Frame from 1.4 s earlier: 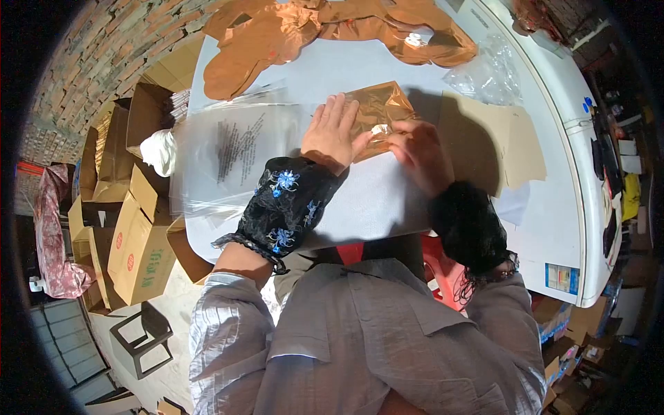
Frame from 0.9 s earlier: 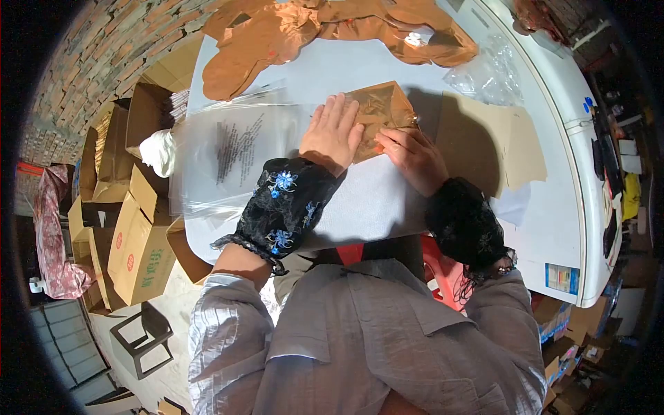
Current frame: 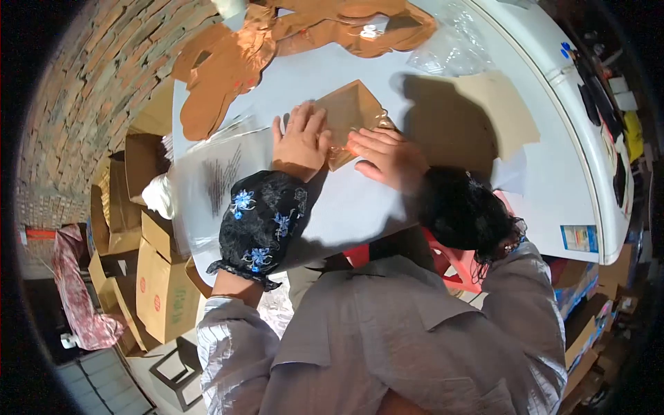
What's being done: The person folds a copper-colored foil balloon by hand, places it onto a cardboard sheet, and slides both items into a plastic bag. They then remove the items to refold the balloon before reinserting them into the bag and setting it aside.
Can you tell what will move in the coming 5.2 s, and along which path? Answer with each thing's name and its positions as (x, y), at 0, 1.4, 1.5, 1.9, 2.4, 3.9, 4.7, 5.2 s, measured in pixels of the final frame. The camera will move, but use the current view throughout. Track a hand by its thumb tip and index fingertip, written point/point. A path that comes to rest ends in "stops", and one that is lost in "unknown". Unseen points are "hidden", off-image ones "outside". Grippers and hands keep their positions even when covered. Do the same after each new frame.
folded copper foil balloon: (351, 120) (344, 125) (343, 125) (343, 124) (345, 123) (484, 110) (387, 140) (432, 147)
beige cardboard sheet: (472, 119) (472, 119) (472, 119) (472, 119) (472, 119) (455, 135) (333, 151) (361, 139)
left hand: (325, 134)/(321, 110) (320, 172)/(319, 158) (327, 174)/(320, 164) (333, 172)/(321, 163) (334, 156)/(332, 153) (421, 95)/(414, 85) (362, 216)/(365, 215) (364, 132)/(379, 110)
right hand: (362, 167)/(352, 145) (360, 162)/(353, 144) (361, 162)/(353, 144) (361, 161)/(353, 144) (362, 162)/(353, 141) (511, 132)/(505, 126) (425, 141)/(421, 138) (471, 159)/(463, 156)

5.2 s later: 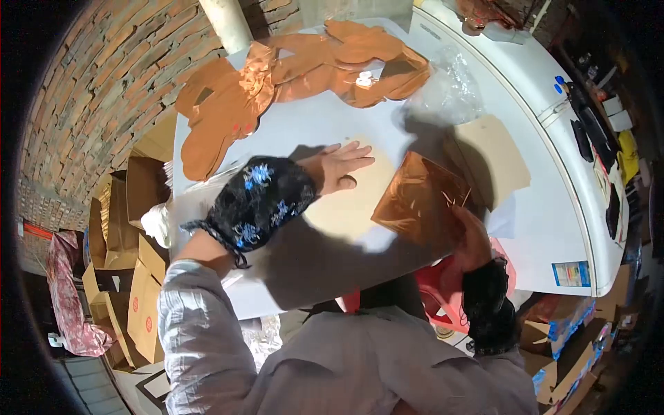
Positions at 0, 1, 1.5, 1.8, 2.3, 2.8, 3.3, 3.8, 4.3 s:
folded copper foil balloon: (420, 199) (416, 201) (408, 194) (395, 192) (413, 200) (399, 191) (362, 180) (363, 184) (360, 187)
small white ribbon coil: hidden (350, 62) (357, 175) (351, 183) (359, 173) (353, 177) hidden hidden hidden
left hand: (354, 185)/(369, 164) (344, 57)/(342, 60) (352, 177)/(352, 173) (337, 159)/(346, 152) (351, 160)/(349, 156) (314, 170)/(320, 162) (303, 173)/(306, 157) (320, 183)/(321, 162) (354, 206)/(358, 183)
right hand: (457, 211)/(450, 208) (454, 209)/(440, 207) (444, 212)/(434, 208) (436, 207)/(427, 202) (450, 216)/(439, 212) (440, 207)/(432, 203) (392, 194)/(390, 195) stops

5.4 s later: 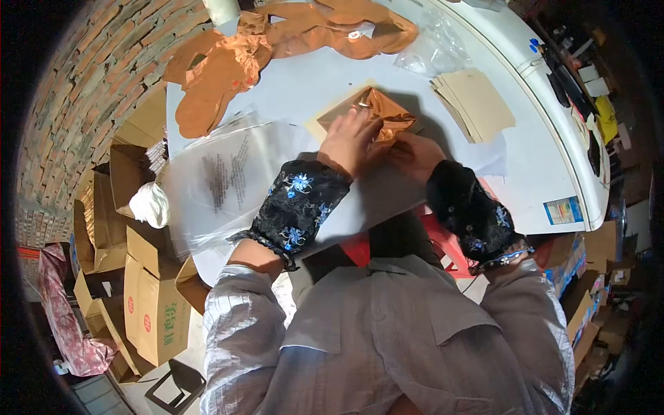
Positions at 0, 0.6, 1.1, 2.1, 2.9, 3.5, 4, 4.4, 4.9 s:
folded copper foil balloon: (371, 119) (363, 117) (369, 117) (371, 121) (370, 119) (369, 117) (368, 116) (368, 115) (408, 130)
beige cardboard sheet: (344, 116) (344, 116) (344, 116) (344, 116) (355, 120) (363, 122) (361, 121) (362, 122) (396, 143)
left hand: (382, 148)/(377, 120) (384, 156)/(382, 120) (383, 159)/(383, 123) (383, 161)/(381, 123) unknown
right hand: (395, 142)/(388, 138) (384, 144)/(387, 112) (403, 122)/(404, 105) (424, 121)/(414, 117) (429, 130)/(418, 132) (388, 131)/(385, 127) (387, 130)/(384, 122) (389, 134)/(389, 131) (432, 150)/(432, 143)

